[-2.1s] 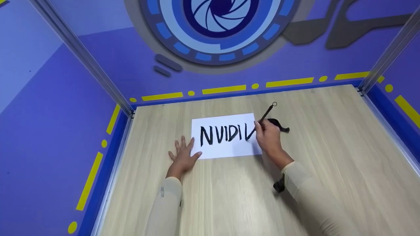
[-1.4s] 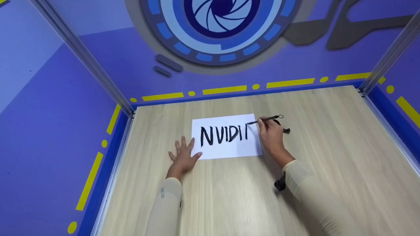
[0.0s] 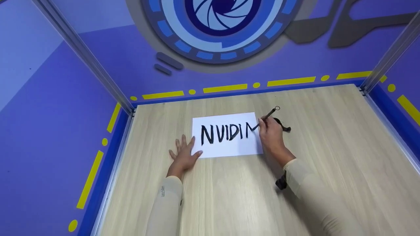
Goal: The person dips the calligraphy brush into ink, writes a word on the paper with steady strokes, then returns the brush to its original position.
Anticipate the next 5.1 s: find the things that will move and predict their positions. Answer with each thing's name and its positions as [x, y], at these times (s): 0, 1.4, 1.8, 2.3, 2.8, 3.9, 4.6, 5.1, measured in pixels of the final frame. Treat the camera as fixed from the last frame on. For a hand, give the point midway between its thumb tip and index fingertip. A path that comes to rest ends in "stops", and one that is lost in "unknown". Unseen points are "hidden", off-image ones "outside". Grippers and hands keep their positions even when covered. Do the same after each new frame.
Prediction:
dark calligraphy brush: [265, 119] [266, 122] [266, 123] [265, 123] [266, 124] [281, 114] [296, 114] [297, 120]
right hand: [261, 123] [262, 125] [261, 126] [261, 126] [262, 127] [275, 116] [295, 118] [297, 115]

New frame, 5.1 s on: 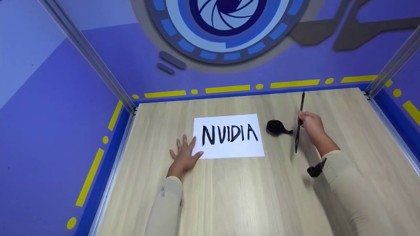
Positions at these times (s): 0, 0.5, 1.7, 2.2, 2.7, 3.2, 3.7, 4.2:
dark calligraphy brush: [300, 123] [292, 122] [290, 126] stops
right hand: [300, 118] [292, 119] [290, 123] [290, 126] stops

